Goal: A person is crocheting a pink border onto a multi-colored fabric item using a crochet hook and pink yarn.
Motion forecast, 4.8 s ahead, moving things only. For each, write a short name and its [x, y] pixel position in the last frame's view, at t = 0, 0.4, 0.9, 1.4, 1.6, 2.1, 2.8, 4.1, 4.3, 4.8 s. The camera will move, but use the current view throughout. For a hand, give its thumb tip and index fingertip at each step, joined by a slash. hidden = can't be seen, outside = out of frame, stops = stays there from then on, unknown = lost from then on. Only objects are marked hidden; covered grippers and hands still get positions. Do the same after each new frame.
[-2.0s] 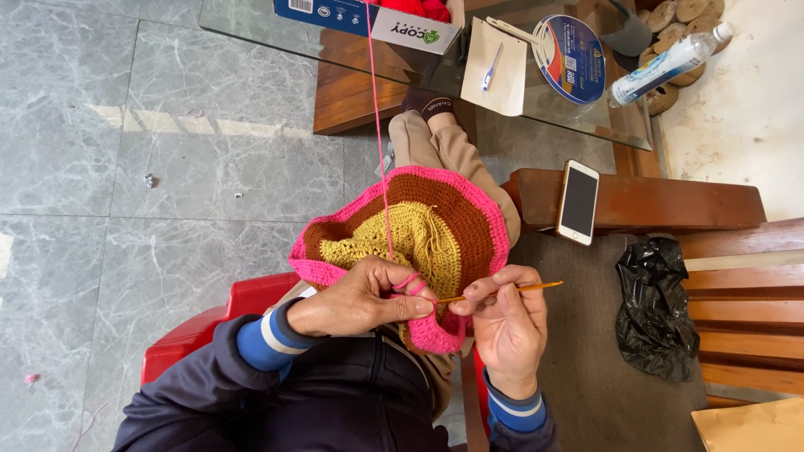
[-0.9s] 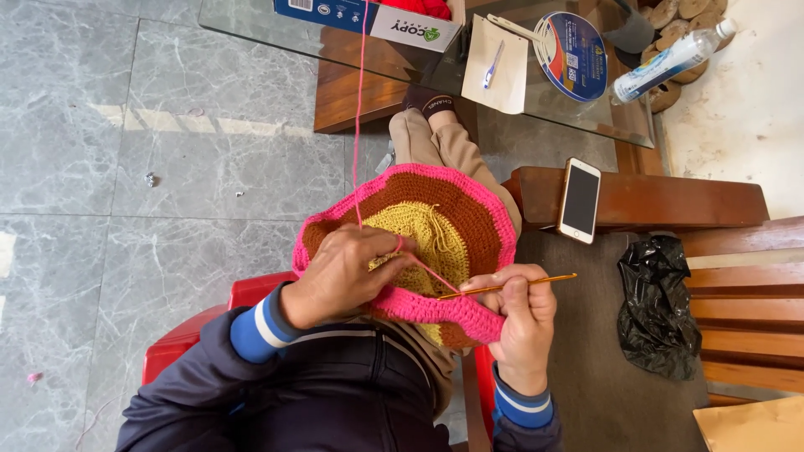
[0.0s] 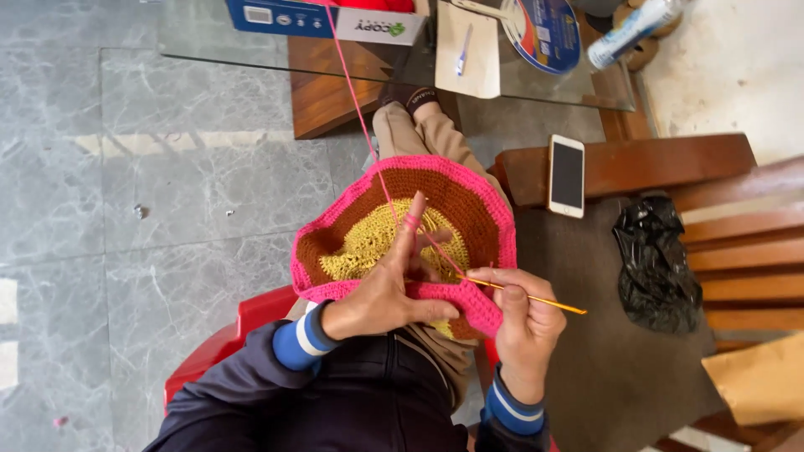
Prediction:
pink, brown and yellow crocheted piece: [404, 241] [423, 258] [425, 275] [422, 274] [419, 277] [392, 270] [387, 232] [391, 249] stops
golden crochet hook: [524, 295] [503, 339] [519, 350] [460, 374] [478, 383] [491, 352] [350, 210] [452, 339] [480, 344] [501, 349]
pink yarn strand: [364, 126] [368, 136] [372, 148] [377, 148] [375, 149] [378, 157] [290, 121] [353, 140] [355, 140] [347, 143]
left hand: [454, 312]/[415, 196] [460, 343]/[469, 241] [446, 350]/[474, 268] [456, 354]/[459, 261] [451, 354]/[470, 288] [452, 345]/[469, 295] [295, 224]/[295, 227] [429, 314]/[444, 266] [430, 329]/[445, 286] [424, 326]/[433, 306]
right hand: [511, 287]/[492, 276] [510, 334]/[508, 328] [534, 351]/[511, 340] [452, 355]/[456, 357] [475, 390]/[475, 370] [493, 342]/[482, 340] [507, 185]/[487, 175] [453, 331]/[449, 328] [492, 343]/[482, 334] [511, 347]/[498, 343]

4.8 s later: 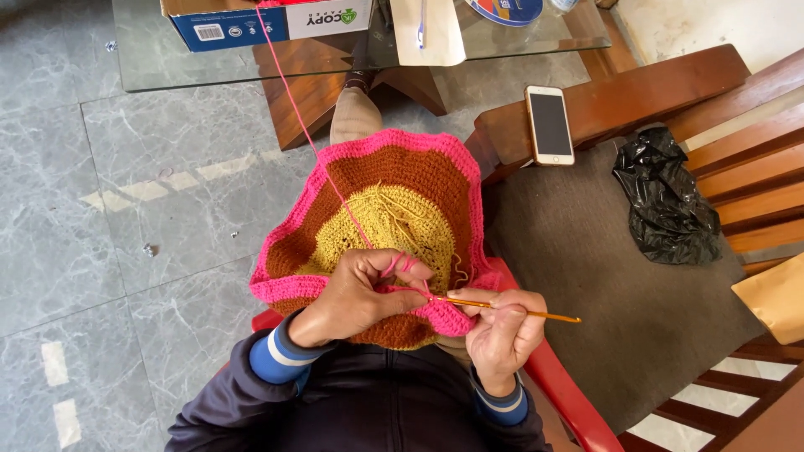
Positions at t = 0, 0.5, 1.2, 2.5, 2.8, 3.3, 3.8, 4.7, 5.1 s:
golden crochet hook: [505, 308] [497, 295] [493, 305] [496, 314] [465, 328] [491, 326] [505, 339] [489, 318] [477, 323]
left hand: [425, 300]/[429, 279] [409, 276]/[412, 281] [423, 338]/[402, 203] [443, 316]/[361, 197] [442, 311]/[381, 203] [430, 321]/[407, 208] [423, 318]/[416, 209] [439, 318]/[428, 225] [432, 322]/[432, 232]
right hand: [514, 304]/[502, 302] [514, 289]/[492, 293] [508, 299]/[486, 300] [508, 312]/[493, 310] [482, 347]/[454, 315] [501, 330]/[493, 316] [512, 344]/[501, 326] [501, 318]/[485, 313] [485, 346]/[479, 314]

